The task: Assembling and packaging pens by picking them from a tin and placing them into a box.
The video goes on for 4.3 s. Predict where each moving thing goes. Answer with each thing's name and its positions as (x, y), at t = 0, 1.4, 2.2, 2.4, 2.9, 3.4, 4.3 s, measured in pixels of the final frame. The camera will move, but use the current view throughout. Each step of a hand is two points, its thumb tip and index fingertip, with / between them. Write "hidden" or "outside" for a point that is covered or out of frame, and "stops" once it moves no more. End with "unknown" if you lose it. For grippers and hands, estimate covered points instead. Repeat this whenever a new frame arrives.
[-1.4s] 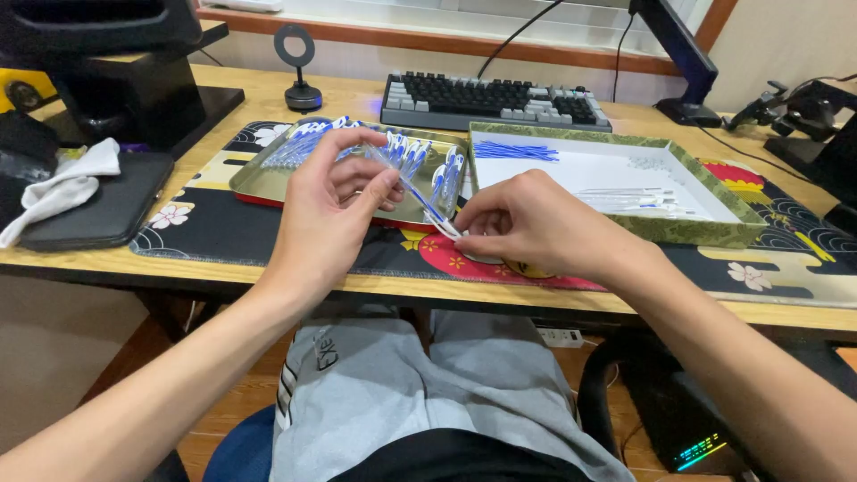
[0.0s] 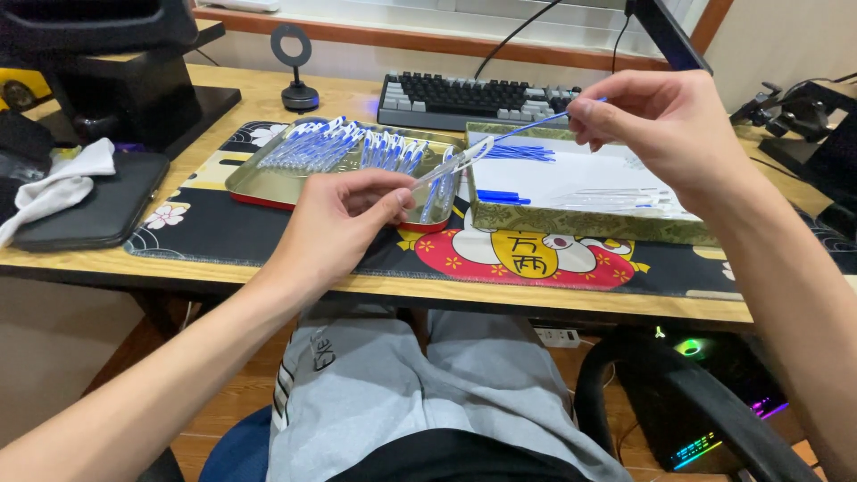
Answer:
clear pen barrel with white clip: (447, 166) (443, 159) (433, 156) (433, 156) (435, 154) (439, 155) (429, 189)
thin blue ink refill: (534, 125) (575, 161) (512, 161) (512, 165) hidden hidden hidden
left hand: (407, 197)/(421, 186) (404, 190)/(417, 183) (396, 185)/(407, 171) (397, 185)/(407, 171) (395, 185)/(409, 171) (400, 186)/(411, 172) (401, 181)/(400, 154)
right hand: (574, 111)/(571, 116) (606, 153)/(597, 150) (535, 164)/(532, 154) (528, 168)/(527, 156) (493, 165)/(488, 165) (491, 133)/(482, 136) (476, 217)/(455, 204)

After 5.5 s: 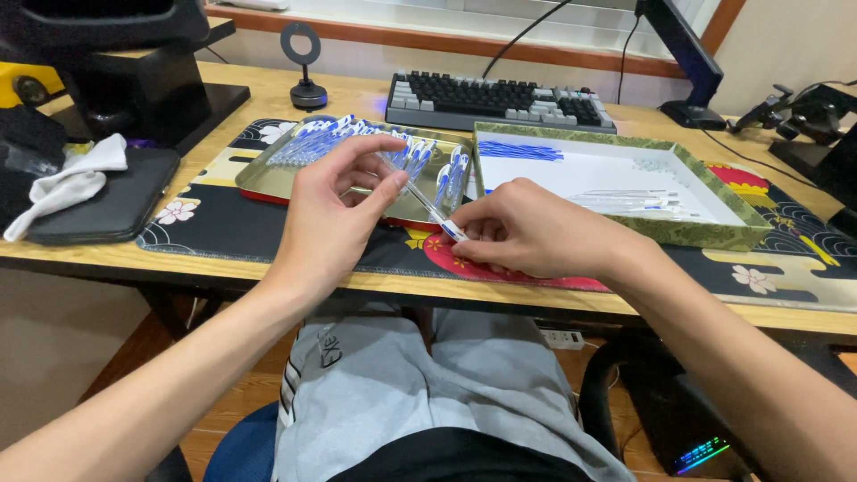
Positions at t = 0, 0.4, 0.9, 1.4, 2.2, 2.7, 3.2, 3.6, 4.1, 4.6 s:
clear pen barrel with white clip: (422, 198) (437, 188) (436, 171) (433, 165) (433, 166) (431, 167) (432, 167) (433, 168) (432, 171) (432, 179)
left hand: (403, 175)/(405, 142) (407, 175)/(398, 156) (401, 173)/(409, 171) (393, 167)/(402, 166) (393, 168)/(404, 169) (394, 169)/(402, 170) (393, 170)/(404, 171) (394, 169)/(405, 172) (397, 171)/(405, 172) (404, 175)/(412, 172)
right hand: (466, 249)/(455, 253) (491, 218)/(481, 238) (537, 165)/(524, 183) (573, 159)/(555, 152) (634, 162)/(635, 167) (637, 180)/(643, 180) (662, 169)/(663, 173) (663, 163)/(662, 167) (569, 123)/(564, 125) (460, 186)/(454, 178)

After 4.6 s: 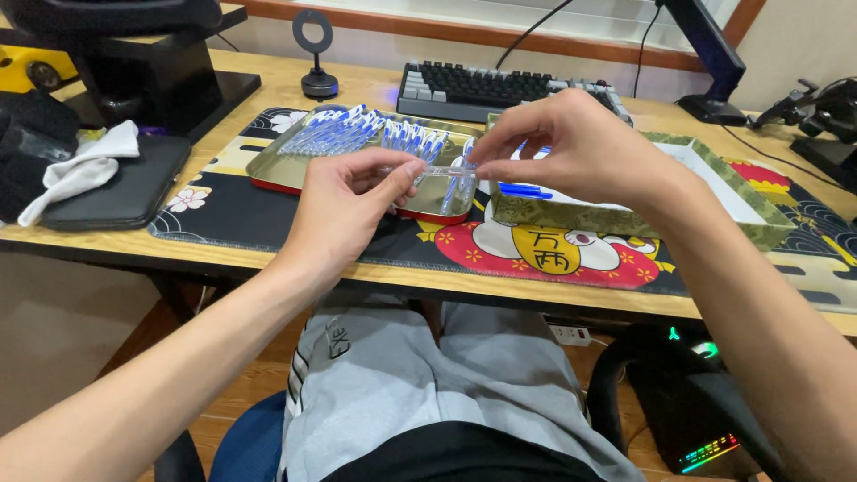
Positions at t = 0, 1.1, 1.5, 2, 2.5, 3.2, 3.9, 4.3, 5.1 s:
clear pen barrel with white clip: (449, 171) (595, 149) (636, 191) hidden hidden hidden hidden hidden hidden
clear pen barrel with white clip: (452, 185) (452, 185) (452, 185) (452, 185) (452, 185) (445, 186) (419, 188) (425, 165) (422, 176)
thin blue ink refill: hidden hidden hidden hidden hidden hidden (416, 190) (423, 172) (421, 178)
left hand: (420, 166)/(428, 164) (403, 163)/(426, 166) (404, 166)/(430, 171) (404, 166)/(430, 171) (400, 166)/(429, 171) (386, 158)/(408, 157) (409, 152)/(438, 186) (419, 163)/(438, 165) (422, 178)/(438, 168)
right hand: (477, 179)/(471, 171) (618, 155)/(609, 152) (667, 192)/(653, 193) (684, 193)/(668, 197) (634, 165)/(620, 171) (456, 194)/(435, 188) (421, 191)/(406, 184) (433, 190)/(413, 188) (435, 193)/(429, 208)

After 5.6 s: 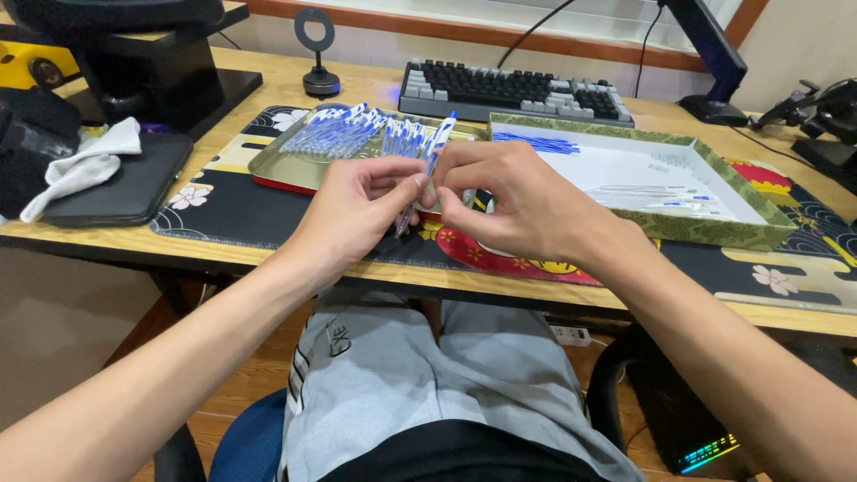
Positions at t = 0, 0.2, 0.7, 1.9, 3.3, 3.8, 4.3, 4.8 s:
clear pen barrel with white clip: (423, 177) (422, 176) (421, 174) (450, 154) (450, 164) (450, 162) (452, 166) (432, 184)
thin blue ink refill: (423, 177) (422, 176) (421, 174) (447, 158) (445, 169) (444, 167) (446, 171) (429, 184)
blue pen plunger: (451, 118) (450, 117) (449, 123) (487, 117) (521, 181) (518, 185) (519, 185) hidden
right hand: (438, 194)/(437, 221) (443, 193)/(443, 217) (443, 200)/(462, 222) (495, 118)/(483, 122) (536, 183)/(524, 170) (541, 181)/(527, 173) (530, 164)/(521, 165) (497, 188)/(478, 186)

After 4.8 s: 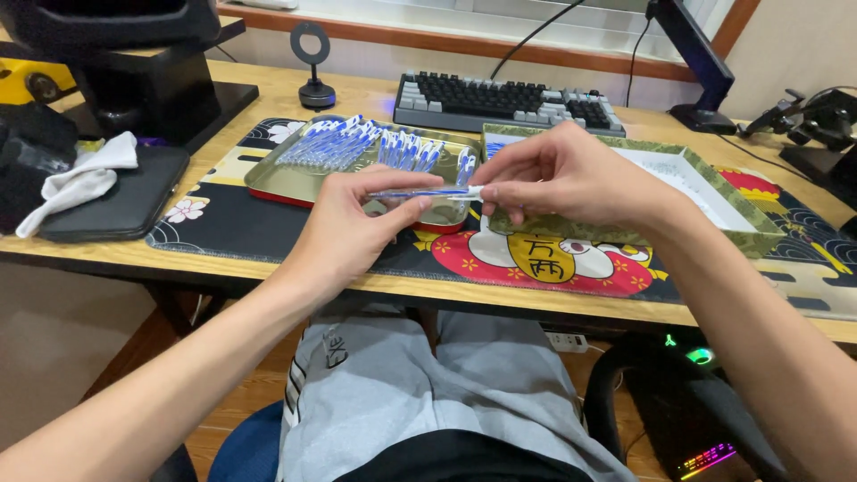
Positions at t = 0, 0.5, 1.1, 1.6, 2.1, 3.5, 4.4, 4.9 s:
clear pen barrel with white clip: (426, 193) (433, 196) (455, 185) (465, 182) (455, 167) stops
thin blue ink refill: (423, 193) (431, 195) (452, 185) (526, 148) (580, 117) (604, 145) (549, 146) (518, 155)
left hand: (431, 198)/(440, 171) (412, 180)/(397, 125) (416, 187)/(423, 168) (427, 208)/(448, 199) (421, 198)/(439, 188) stops
right hand: (490, 196)/(471, 194) (488, 240)/(467, 229) (513, 190)/(501, 182) (587, 128)/(574, 129) (632, 107)/(617, 105) (661, 139)/(651, 136) (572, 144)/(564, 137) (542, 165)/(538, 153)

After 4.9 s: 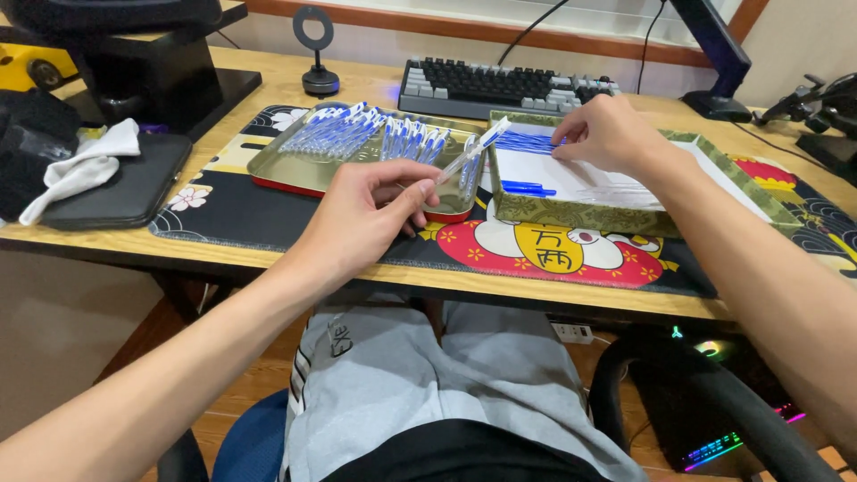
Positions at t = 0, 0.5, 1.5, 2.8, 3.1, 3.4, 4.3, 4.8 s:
clear pen barrel with white clip: (465, 157) (467, 155) (467, 153) (475, 179) (461, 184) (461, 178) (453, 188) (457, 190)
left hand: (425, 186)/(446, 177) (426, 185)/(448, 174) (433, 185)/(452, 177) (444, 194)/(458, 178) (438, 189)/(452, 174) (429, 178)/(445, 155) (432, 177)/(438, 140) (437, 177)/(436, 163)
right hand: (553, 155)/(549, 142) (563, 147)/(554, 149) (681, 153)/(683, 167) (538, 171)/(518, 160) (537, 184)/(516, 185) (517, 204)/(507, 194) (494, 233)/(495, 241) (497, 231)/(501, 242)

